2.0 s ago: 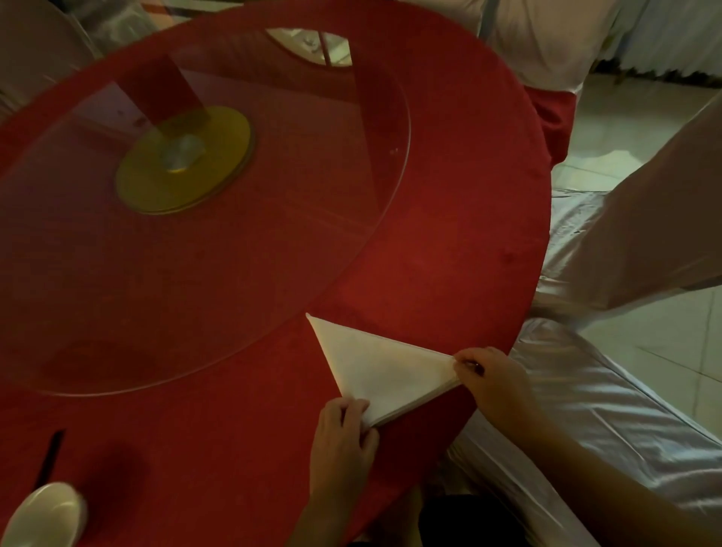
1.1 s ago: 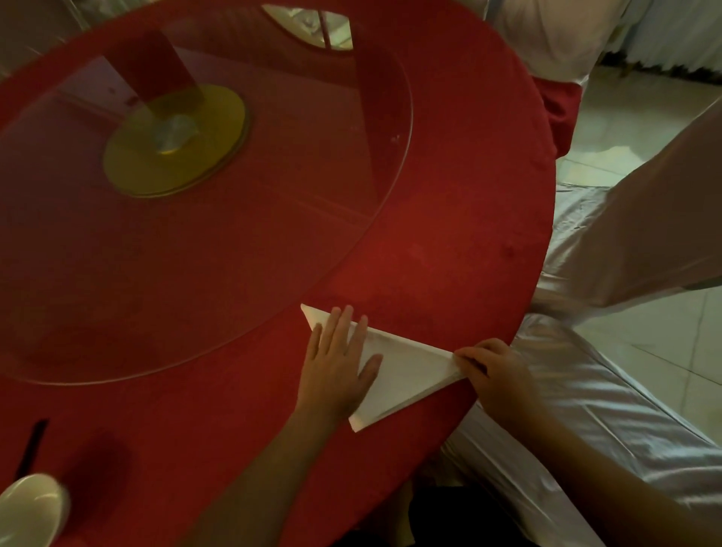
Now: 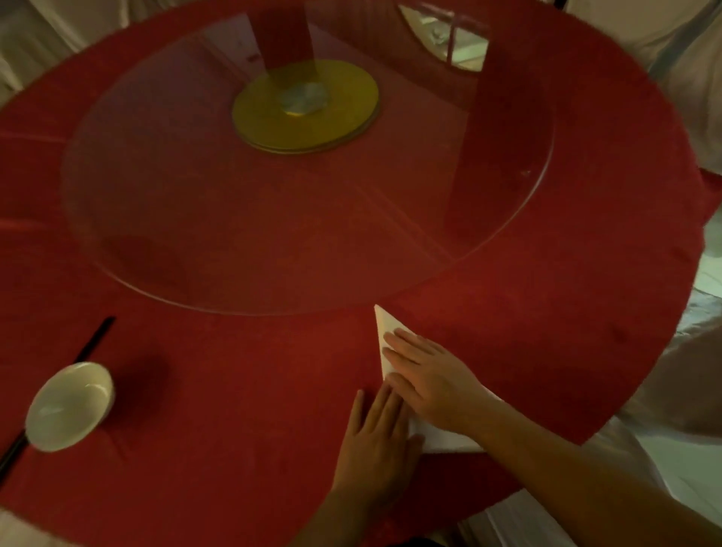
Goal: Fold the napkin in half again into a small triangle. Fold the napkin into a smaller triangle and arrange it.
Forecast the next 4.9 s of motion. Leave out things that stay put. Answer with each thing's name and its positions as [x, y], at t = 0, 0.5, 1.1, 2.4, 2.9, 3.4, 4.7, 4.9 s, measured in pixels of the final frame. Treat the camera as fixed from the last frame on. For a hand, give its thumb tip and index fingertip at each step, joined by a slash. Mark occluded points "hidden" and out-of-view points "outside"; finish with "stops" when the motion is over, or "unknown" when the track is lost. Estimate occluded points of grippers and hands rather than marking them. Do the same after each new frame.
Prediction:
white cloth napkin: [426, 426] [439, 410] [431, 375] [437, 393] [430, 400] [407, 412] [342, 417] [347, 401]
left hand: [418, 437]/[408, 404] [421, 436]/[418, 392] [406, 399]/[395, 368] [442, 440]/[423, 378] [409, 431]/[392, 431] [359, 415]/[353, 401] [318, 464]/[331, 429] [321, 443]/[328, 425]
right hand: [389, 372]/[381, 343] [352, 343]/[363, 299] [405, 401]/[412, 359] [489, 422]/[514, 394] [518, 425]/[524, 438] [484, 483]/[484, 480] [400, 493]/[394, 475] [390, 397]/[385, 365]

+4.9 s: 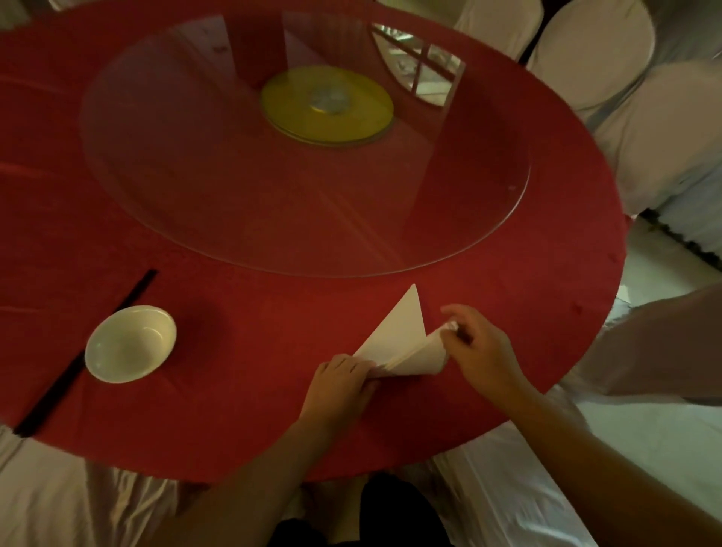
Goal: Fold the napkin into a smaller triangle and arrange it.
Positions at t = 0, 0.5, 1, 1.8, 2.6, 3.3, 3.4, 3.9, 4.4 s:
left hand: [376, 378]/[378, 367] [369, 342]/[364, 336] [363, 348]/[357, 339] [432, 349]/[393, 321] [389, 392]/[367, 357] [403, 386]/[374, 344] [405, 384]/[375, 342] [373, 351]/[341, 352] [370, 354]/[359, 358]
right hand: [444, 334]/[441, 310] [410, 287]/[404, 278] [410, 289]/[402, 285] [408, 288]/[401, 285] [381, 396]/[386, 360] [407, 394]/[418, 343] [415, 389]/[416, 341] [414, 308]/[425, 320] [393, 309]/[399, 308]

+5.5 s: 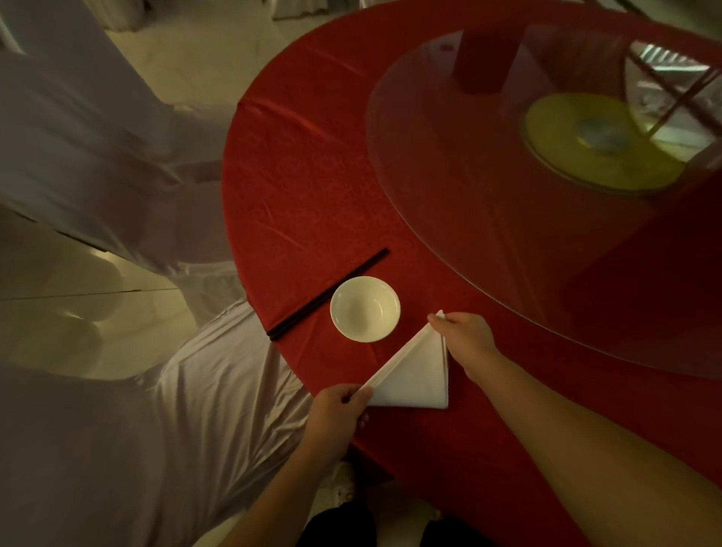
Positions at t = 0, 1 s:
left hand: [366, 387]/[372, 396] [362, 375]/[353, 372]
right hand: [431, 314]/[433, 334] [447, 312]/[455, 310]

